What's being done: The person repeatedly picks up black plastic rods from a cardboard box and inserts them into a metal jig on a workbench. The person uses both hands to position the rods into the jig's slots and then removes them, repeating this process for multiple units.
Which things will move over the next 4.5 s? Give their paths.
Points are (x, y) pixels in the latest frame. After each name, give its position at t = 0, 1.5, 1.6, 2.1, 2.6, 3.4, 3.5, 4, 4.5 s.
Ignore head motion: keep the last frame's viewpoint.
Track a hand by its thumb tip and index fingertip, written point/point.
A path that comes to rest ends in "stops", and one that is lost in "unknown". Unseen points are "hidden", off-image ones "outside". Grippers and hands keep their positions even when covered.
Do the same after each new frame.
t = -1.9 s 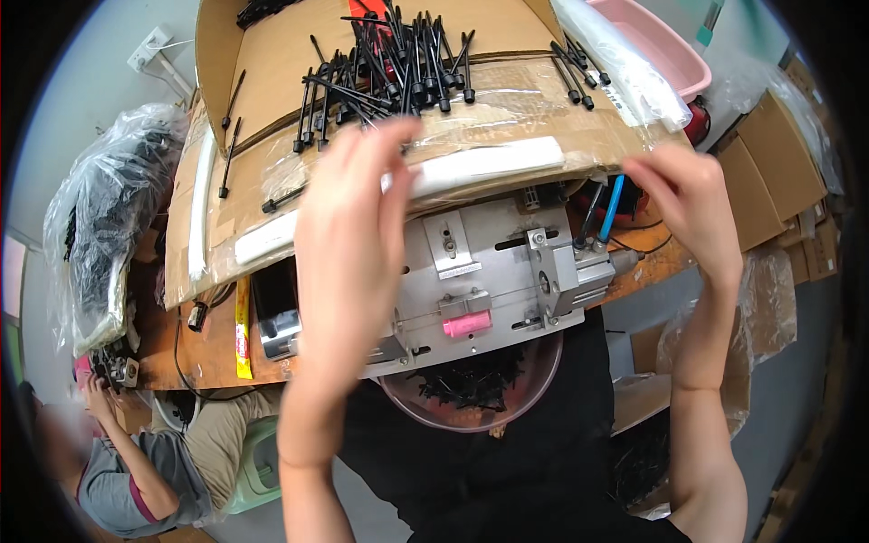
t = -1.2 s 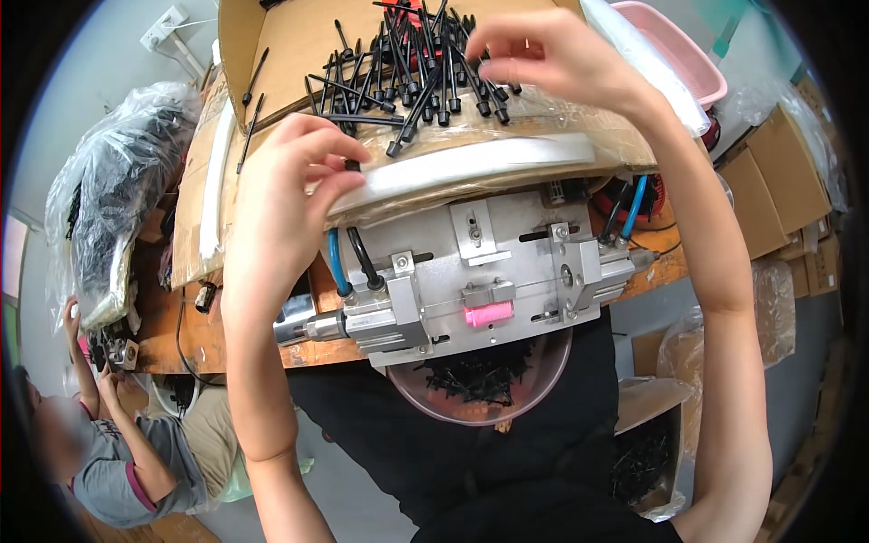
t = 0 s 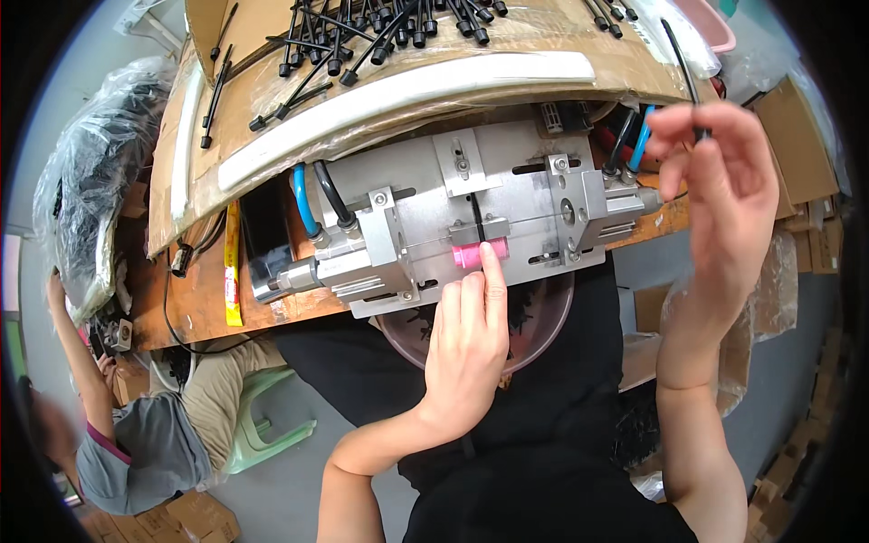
black plastic rod: hidden (336, 72) (371, 116) (481, 228) (471, 249) hidden hidden hidden hidden
black plastic rod: hidden hidden hidden (704, 51) (480, 250) (493, 266) (516, 277) (567, 292) (548, 321)
black plastic rod: hidden hidden hidden hidden (363, 43) (363, 56) (356, 79) (478, 232) (478, 239)
left hand: (473, 312)/(483, 243) (328, 120)/(334, 57) (370, 180)/(365, 81) (488, 304)/(489, 245) (345, 87)/(344, 75) (341, 99)/(354, 77) (349, 132)/(359, 82) (488, 308)/(484, 248) (514, 332)/(508, 257)
right hand: (699, 143)/(680, 96) outside outside (726, 132)/(705, 82) (493, 313)/(487, 261) (496, 346)/(490, 321) (505, 370)/(508, 350) (568, 422)/(568, 392) (545, 435)/(548, 406)

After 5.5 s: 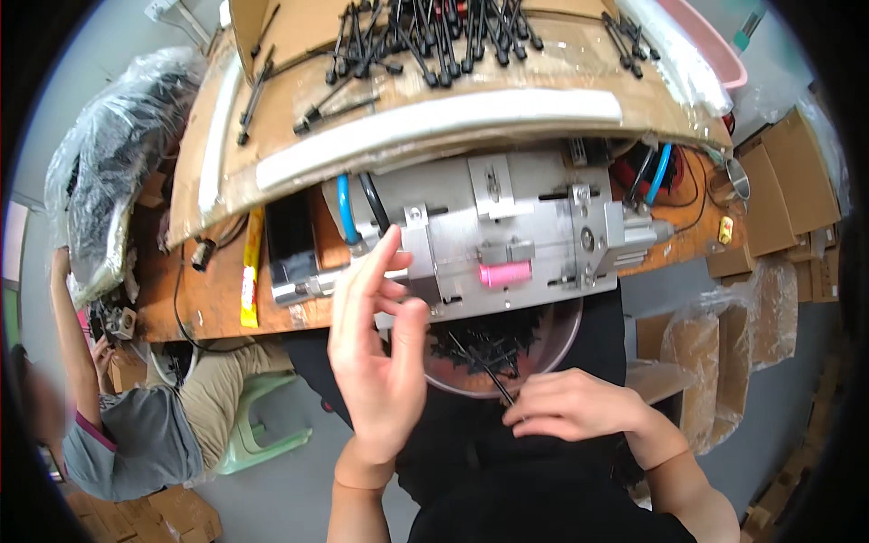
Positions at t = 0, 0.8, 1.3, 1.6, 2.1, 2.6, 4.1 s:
black plastic rod: hidden (400, 78) (501, 248) (508, 244) (504, 266) hidden hidden
black plastic rod: hidden hidden hidden (732, 120) (511, 267) (505, 268) hidden
left hand: (420, 292)/(404, 236) (395, 131)/(397, 111) (493, 334)/(505, 269) (500, 332)/(513, 263) (481, 349)/(478, 285) (479, 357)/(477, 291) (494, 333)/(507, 262)
right hand: (525, 430)/(514, 409) outside outside (725, 184)/(735, 130) (517, 326)/(514, 275) (512, 329)/(508, 278) (679, 212)/(682, 184)

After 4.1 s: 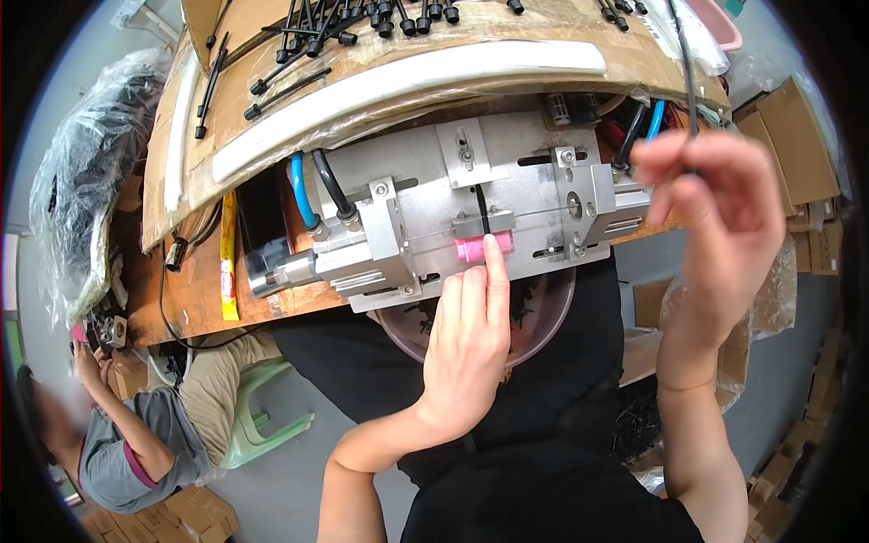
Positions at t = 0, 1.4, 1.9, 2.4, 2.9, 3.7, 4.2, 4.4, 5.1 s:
black plastic rod: hidden (375, 51) (469, 227) (472, 221) hidden hidden hidden hidden hidden
black plastic rod: hidden hidden (667, 11) (588, 219) (486, 241) (484, 242) hidden hidden hidden
black plastic rod: hidden outside outside outside (429, 54) (410, 181) (482, 216) (475, 222) hidden
black plastic rod: hidden hidden hidden hidden hidden hidden (624, 3) (562, 126) (477, 227)
left hand: (479, 312)/(485, 236) (364, 62)/(378, 46) (466, 324)/(476, 253) (468, 315)/(479, 239) (462, 39)/(449, 42) (424, 277)/(425, 226) (480, 310)/(488, 237) (480, 315)/(486, 239) (423, 334)/(418, 263)
right hand: (678, 176)/(680, 143) outside (709, 20)/outside (575, 267)/(586, 216) (494, 306)/(487, 242) (500, 14)/(482, 17) (626, 21)/outside (577, 229)/(577, 192) (500, 286)/(478, 235)

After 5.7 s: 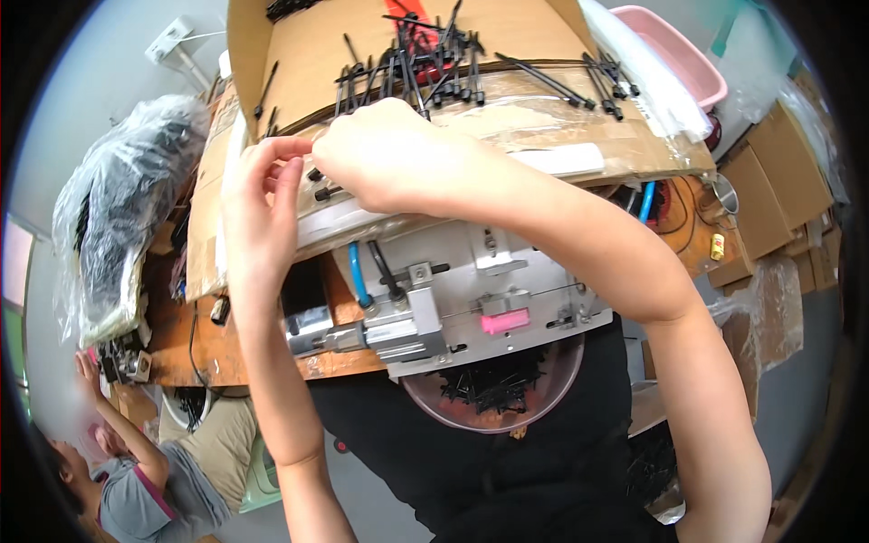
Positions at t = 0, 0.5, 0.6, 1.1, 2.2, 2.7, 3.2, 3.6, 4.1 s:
black plastic rod: hidden hidden hidden (305, 94) (496, 294) (496, 296) (484, 367) hidden hidden
black plastic rod: hidden hidden hidden (502, 80) hidden (575, 305) (508, 314) (509, 319) hidden
black plastic rod: hidden hidden hidden (360, 159) (360, 159) (360, 159) (375, 173) (343, 121) (302, 187)
left hand: (294, 160)/(300, 146) (403, 145)/(409, 123) (399, 145)/(407, 122) (300, 98)/(318, 85) (496, 374)/(503, 321) (493, 373)/(499, 313) (336, 196)/(349, 174) (321, 157)/(335, 124) (326, 231)/(294, 161)
right hand: (360, 174)/(359, 169) (575, 65)/(589, 53) (563, 92)/(579, 80) (537, 89)/(549, 78) (602, 23)/(581, 40) (567, 332)/(578, 300) (512, 366)/(510, 320) (556, 111)/(557, 91) (350, 145)/(345, 139)

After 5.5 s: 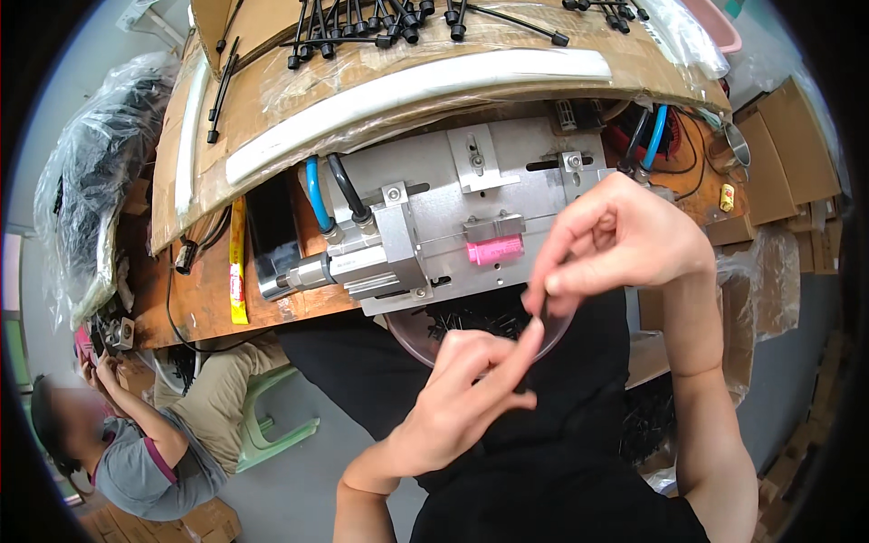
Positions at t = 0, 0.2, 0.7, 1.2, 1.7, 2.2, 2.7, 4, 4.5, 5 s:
black plastic rod: (520, 23) (520, 23) (520, 23) (517, 12) (541, 112) (553, 237) (500, 236) hidden hidden hidden
black plastic rod: hidden hidden hidden (366, 80) (487, 220) (499, 224) hidden hidden hidden hidden
black plastic rod: hidden hidden hidden hidden hidden hidden (469, 5) (666, 105) (496, 240) hidden
left hand: (533, 404)/(540, 330) (504, 315)/(506, 248) (498, 292)/(497, 211) (371, 94)/(366, 80) (490, 310)/(497, 247) (492, 325)/(495, 249) (452, 283)/(460, 196) (493, 311)/(500, 239) (466, 341)/(454, 269) (376, 31)/(381, 9)
right hand: (556, 284)/(532, 269) (580, 229)/(560, 207) (619, 182)/(611, 171) (572, 4)/(573, 0) outside (548, 300)/(554, 242) (517, 300)/(502, 234) (667, 221)/(669, 170) (512, 307)/(501, 252) (462, 19)/(438, 3)

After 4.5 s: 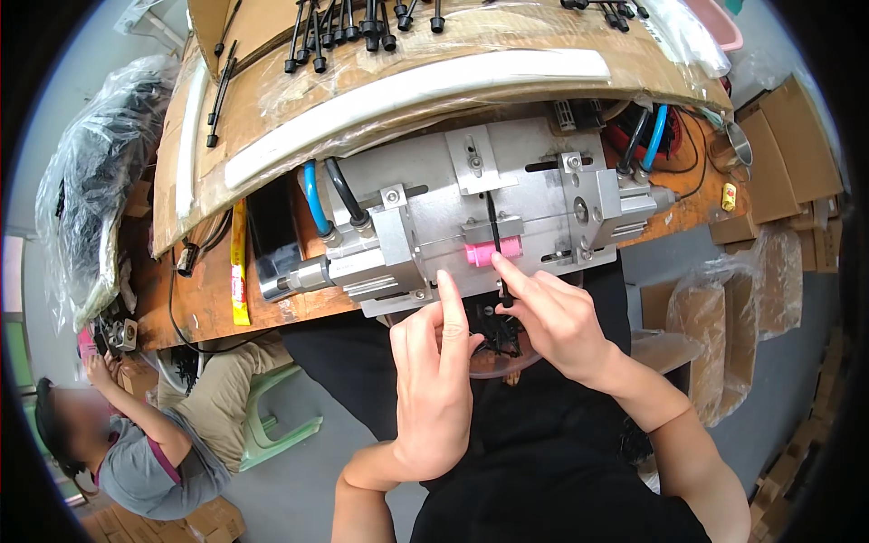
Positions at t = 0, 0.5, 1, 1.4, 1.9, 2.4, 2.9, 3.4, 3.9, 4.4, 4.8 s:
black plastic rod: hidden (382, 14) (466, 223) (489, 223) hidden hidden hidden hidden hidden hidden hidden
black plastic rod: hidden outside (642, 9) (634, 128) (499, 246) hidden hidden hidden hidden hidden hidden
black plastic rod: hidden hidden hidden hidden (387, 30) (401, 33) (347, 88) (494, 221) hidden hidden hidden
black plastic rod: hidden hidden (433, 20) (433, 20) (433, 20) (435, 23) outside (667, 105) (494, 239) hidden hidden
black plastic rod: hidden hidden hidden hidden hidden hidden (355, 61) (355, 61) (355, 61) (361, 53) (343, 73)
left hand: (466, 342)/(453, 271) (374, 35)/(378, 13) (469, 313)/(471, 244) (488, 314)/(497, 241) (468, 331)/(458, 252) (377, 63)/(378, 41) (370, 156)/(362, 66) (490, 308)/(500, 242) (469, 339)/(461, 273) (342, 74)/(347, 59) (316, 123)/(331, 88)
right hand: (512, 308)/(500, 254) (459, 22)/(435, 5) (665, 20)/outside (621, 241)/(632, 201) (508, 309)/(500, 254) (452, 23)/(442, 16) (664, 15)/outside (663, 199)/(661, 154) (508, 310)/(502, 253) (443, 7)/outside outside

